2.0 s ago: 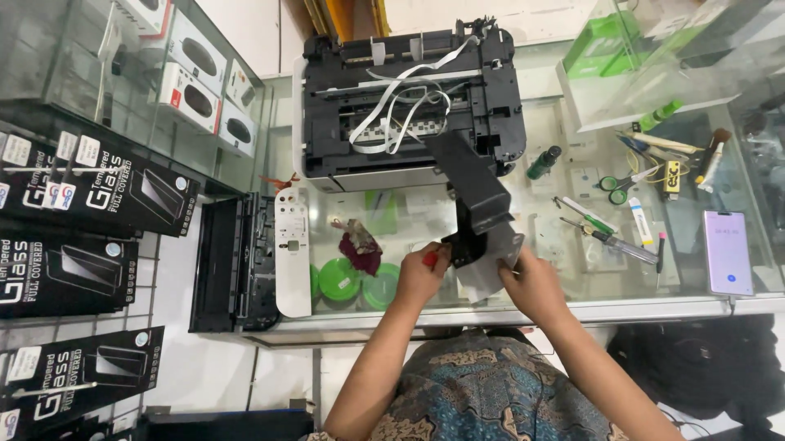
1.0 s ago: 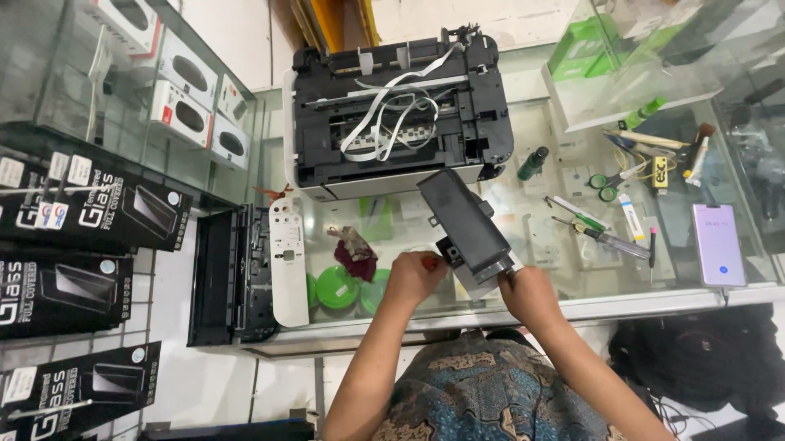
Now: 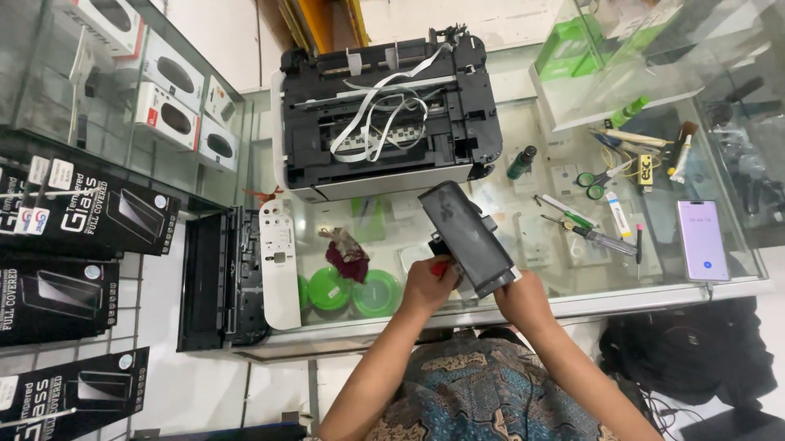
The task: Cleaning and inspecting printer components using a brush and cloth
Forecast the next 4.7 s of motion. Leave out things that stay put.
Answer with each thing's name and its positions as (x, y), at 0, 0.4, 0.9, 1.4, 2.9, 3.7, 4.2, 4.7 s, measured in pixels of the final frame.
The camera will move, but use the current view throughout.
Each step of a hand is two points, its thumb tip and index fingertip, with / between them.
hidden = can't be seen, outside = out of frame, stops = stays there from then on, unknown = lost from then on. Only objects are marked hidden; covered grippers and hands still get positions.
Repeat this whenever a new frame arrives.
black and white printer cover panel: (469, 241) (477, 252) (485, 251) (487, 250) (492, 260) (471, 260) stops
paintbrush with red-tipped handle: (440, 267) (441, 274) (451, 285) (450, 277) (413, 254) (495, 280) (503, 277) (515, 299)
left hand: (458, 270)/(457, 270) (464, 280)/(457, 288) (469, 293)/(462, 285) (467, 279)/(462, 277) (419, 255)/(417, 257) (501, 278)/(507, 279) (510, 277)/(518, 274) (513, 297)/(518, 295)
right hand: (503, 284)/(507, 291) (505, 285)/(508, 291) (503, 279)/(508, 290) (500, 273)/(507, 289) (617, 283)/(576, 278) (553, 255)/(535, 276) (556, 249)/(537, 268) (561, 245)/(539, 263)

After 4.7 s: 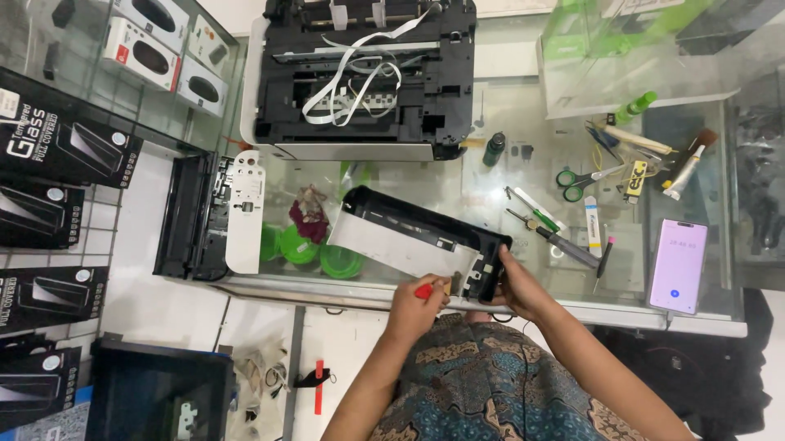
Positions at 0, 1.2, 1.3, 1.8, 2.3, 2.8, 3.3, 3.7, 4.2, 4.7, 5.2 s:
paintbrush with red-tipped handle: (439, 287) (414, 308) (415, 305) (410, 299) (410, 289) (437, 297) (392, 260) (399, 264) (418, 268) (428, 271) (402, 259)
left hand: (437, 284)/(444, 283) (455, 299)/(453, 281) (452, 299)/(452, 282) (448, 300)/(457, 283) (455, 298)/(467, 278) (441, 292)/(447, 262) (395, 261)/(399, 257) (392, 261)/(399, 255) (427, 295)/(429, 280) (427, 297)/(433, 286) (423, 293)/(412, 269)

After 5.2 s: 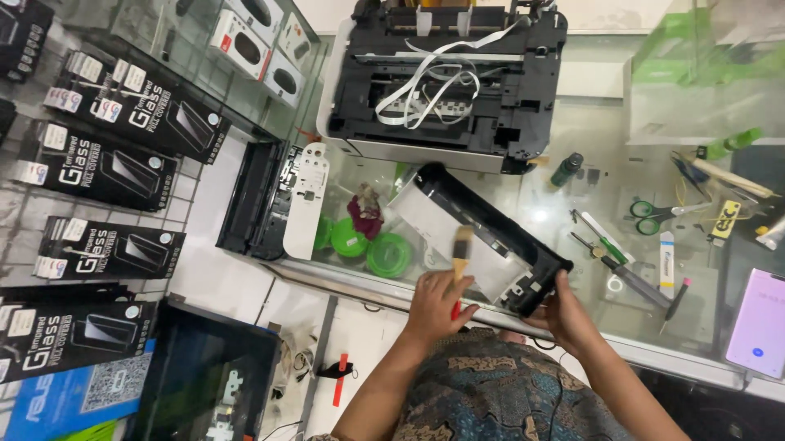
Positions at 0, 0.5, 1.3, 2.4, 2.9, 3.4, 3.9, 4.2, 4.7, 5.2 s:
black and white printer cover panel: (478, 238) (497, 237) (466, 227) stops
paintbrush with red-tipped handle: (460, 267) (339, 239) (342, 228) stops
stained maroon cloth: (365, 212) (365, 212) (379, 231) (419, 198) (409, 192) (466, 257) (472, 265) (471, 263) (437, 227) (453, 254)
left hand: (477, 304)/(469, 279) (354, 251)/(335, 231) (383, 237)/(384, 221) (423, 212)/(427, 204) (417, 208)/(419, 204) (461, 263)/(471, 258) (466, 269)/(475, 259) (465, 269)/(472, 264) (432, 240)/(444, 232) (446, 268)/(460, 257)
right hand: (564, 272)/(536, 277) (586, 271)/(557, 267) (521, 275)/(531, 265) (490, 276)/(491, 259) (484, 282)/(491, 261) (482, 275)/(488, 257) (484, 276)/(489, 259) (489, 271)/(487, 260) stops

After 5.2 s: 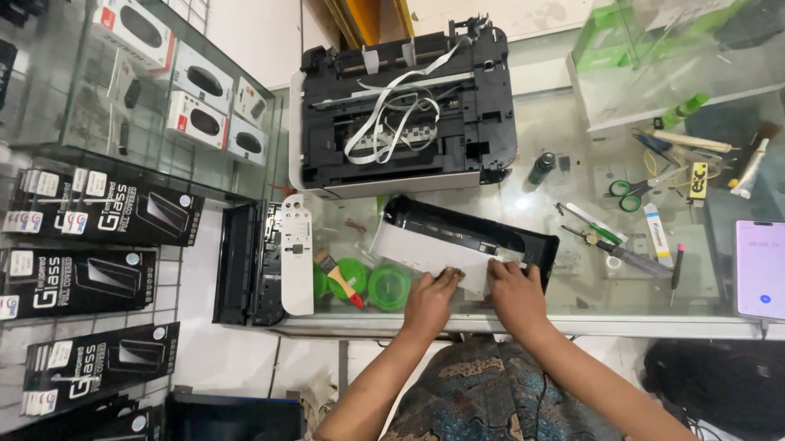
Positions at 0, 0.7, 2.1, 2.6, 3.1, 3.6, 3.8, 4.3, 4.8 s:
black and white printer cover panel: (465, 246) (471, 243) (471, 231) (467, 234) (468, 233) (482, 238) (479, 242) (461, 238) (461, 237)
stained maroon cloth: (453, 274) (422, 246) (395, 257) (434, 258) (398, 259) (415, 258) (406, 259) (407, 266) (401, 265)
left hand: (449, 291)/(460, 277) (425, 265)/(427, 250) (387, 269)/(397, 259) (383, 273)/(383, 250) (387, 270)/(392, 256) (391, 271)/(392, 261) (389, 269)/(391, 261) (378, 272)/(380, 257) (385, 276)/(377, 255)
right hand: (494, 287)/(489, 277) (505, 285)/(499, 265) (394, 251)/(393, 241) (442, 243)/(434, 236) (394, 285)/(387, 261) (412, 286)/(403, 260) (408, 286)/(397, 259) (416, 270)/(410, 247) (413, 271)/(392, 256)

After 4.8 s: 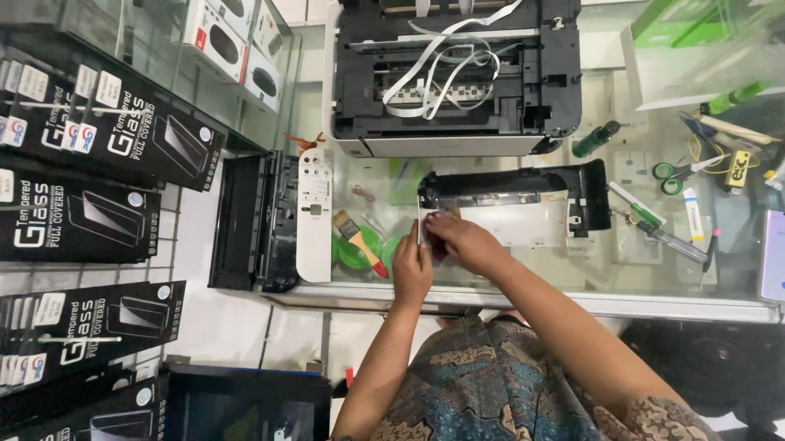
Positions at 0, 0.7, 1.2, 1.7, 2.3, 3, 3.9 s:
stained maroon cloth: (439, 235) (480, 235) (487, 241) (468, 224) (479, 265) (511, 237) (558, 219)
right hand: (452, 242)/(431, 225) (497, 233)/(482, 223) (486, 262)/(481, 241) (479, 255)/(457, 239) (484, 282)/(467, 270) (508, 263)/(498, 235) (559, 249)/(546, 225)

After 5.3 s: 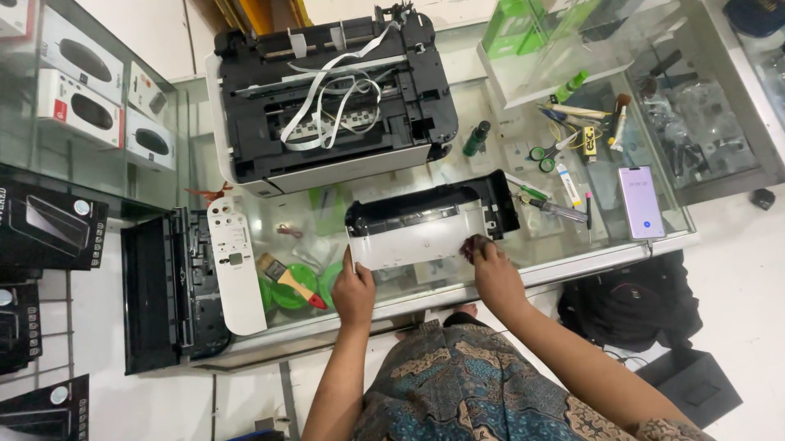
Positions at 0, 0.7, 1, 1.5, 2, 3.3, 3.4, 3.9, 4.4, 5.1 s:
stained maroon cloth: (475, 249) (493, 259) (504, 277) (461, 293) (457, 203) (384, 207) (410, 203) (478, 191) (492, 220) (506, 208)
left hand: (358, 266)/(348, 247) (358, 267)/(350, 249) (360, 267)/(348, 247) (453, 290)/(446, 268) (454, 200)/(446, 195) (392, 222)/(382, 206) (420, 218)/(412, 202) (475, 210)/(476, 182) (492, 237)/(503, 234) (502, 220)/(504, 212)
right hand: (483, 269)/(478, 252) (496, 282)/(486, 265) (512, 293)/(498, 277) (482, 296)/(463, 274) (530, 203)/(518, 199) (521, 196)/(514, 170) (521, 196)/(514, 170) (529, 195)/(514, 171) (533, 194)/(519, 175) (525, 193)/(512, 185)

